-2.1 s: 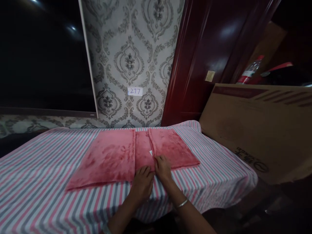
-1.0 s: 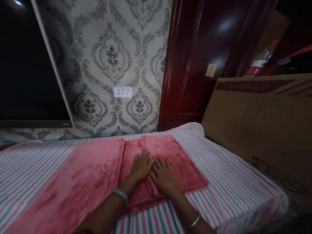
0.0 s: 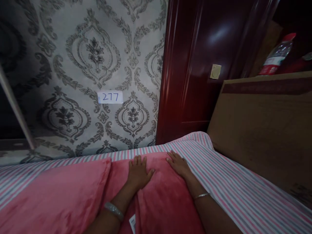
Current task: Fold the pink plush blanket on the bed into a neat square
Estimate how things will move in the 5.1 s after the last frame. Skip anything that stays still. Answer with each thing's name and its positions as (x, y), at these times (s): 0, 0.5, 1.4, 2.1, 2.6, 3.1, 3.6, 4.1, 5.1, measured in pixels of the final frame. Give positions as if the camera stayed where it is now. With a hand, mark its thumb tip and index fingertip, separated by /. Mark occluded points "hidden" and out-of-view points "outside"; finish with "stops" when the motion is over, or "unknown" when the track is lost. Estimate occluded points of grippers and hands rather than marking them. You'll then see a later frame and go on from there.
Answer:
pink plush blanket: (110, 198) (110, 198) (110, 198) (110, 198) (110, 198) (110, 198) outside outside outside
left hand: (153, 169)/(145, 158) (153, 168)/(144, 157) outside/(165, 200) outside/(114, 230) outside outside outside outside outside

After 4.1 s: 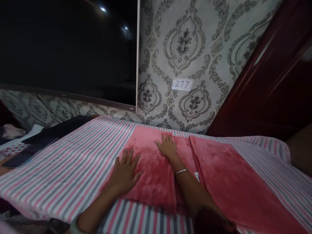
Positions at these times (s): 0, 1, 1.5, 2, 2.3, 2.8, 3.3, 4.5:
pink plush blanket: (178, 172) (190, 175) (210, 174) (225, 173) (227, 168) (230, 170) (207, 175) (191, 178)
left hand: (140, 171)/(139, 156) (130, 164)/(130, 155) (146, 172)/(146, 161) (197, 175)/(185, 163) (202, 172)/(190, 160) (227, 187)/(210, 167) (161, 144)/(163, 143) (189, 225)/(180, 191)
right hand: (156, 141)/(163, 135) (134, 152)/(141, 145) unknown

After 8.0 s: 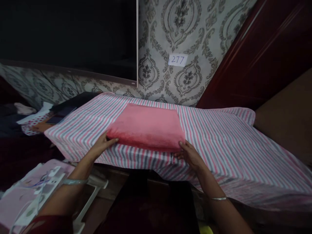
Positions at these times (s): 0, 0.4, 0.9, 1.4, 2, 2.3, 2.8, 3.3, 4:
left hand: (120, 139)/(119, 131) (117, 130)/(117, 126) (111, 131)/(113, 135) (131, 110)/(126, 113) (133, 106)/(129, 107) (130, 109)/(126, 108) (126, 125)/(122, 118) (120, 134)/(116, 120) (114, 135)/(114, 134)
right hand: (178, 143)/(177, 141) (179, 139)/(179, 139) (183, 139)/(181, 147) (171, 117)/(172, 121) (173, 116)/(172, 116) (173, 120)/(179, 115) (176, 137)/(179, 128) (177, 140)/(183, 133) (177, 142)/(182, 135)

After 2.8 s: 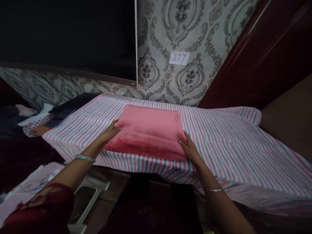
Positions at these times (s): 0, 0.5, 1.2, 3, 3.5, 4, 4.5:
left hand: (126, 126)/(121, 119) (119, 137)/(116, 122) (113, 139)/(113, 136) (122, 128)/(120, 125) (133, 117)/(129, 109) (146, 115)/(143, 109) (147, 116)/(143, 110)
right hand: (178, 138)/(181, 129) (179, 143)/(185, 134) (179, 145)/(184, 137) (181, 142)/(185, 135) (169, 124)/(172, 114) (162, 116)/(164, 113) (162, 116)/(163, 113)

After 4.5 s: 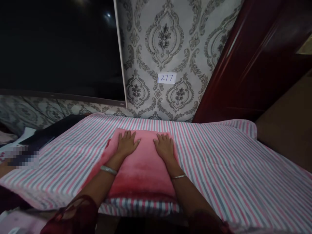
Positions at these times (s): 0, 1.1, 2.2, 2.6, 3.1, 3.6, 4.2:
left hand: (139, 139)/(134, 132) (131, 166)/(127, 150) (145, 195)/(150, 176) (131, 192)/(131, 173) (130, 192)/(133, 175) (135, 190)/(137, 172) (167, 202)/(174, 182)

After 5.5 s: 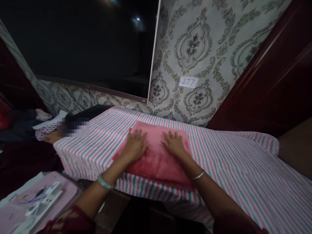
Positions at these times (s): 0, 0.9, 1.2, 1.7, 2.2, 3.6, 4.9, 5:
pink plush blanket: (155, 153) (156, 149) (162, 148) (167, 158) (167, 158) (164, 159) (172, 157) (172, 158)
left hand: (147, 147)/(147, 137) (137, 138)/(135, 136) (140, 135)/(134, 125) (140, 149)/(141, 146) (146, 153)/(141, 153) (146, 130)/(142, 132) (144, 166)/(144, 163) (143, 169)/(144, 165)
right hand: (162, 142)/(163, 134) (184, 153)/(184, 147) (193, 142)/(191, 135) (195, 155)/(194, 148) (202, 150)/(199, 148) (186, 131)/(187, 134) (222, 169)/(215, 170) (220, 171)/(215, 173)

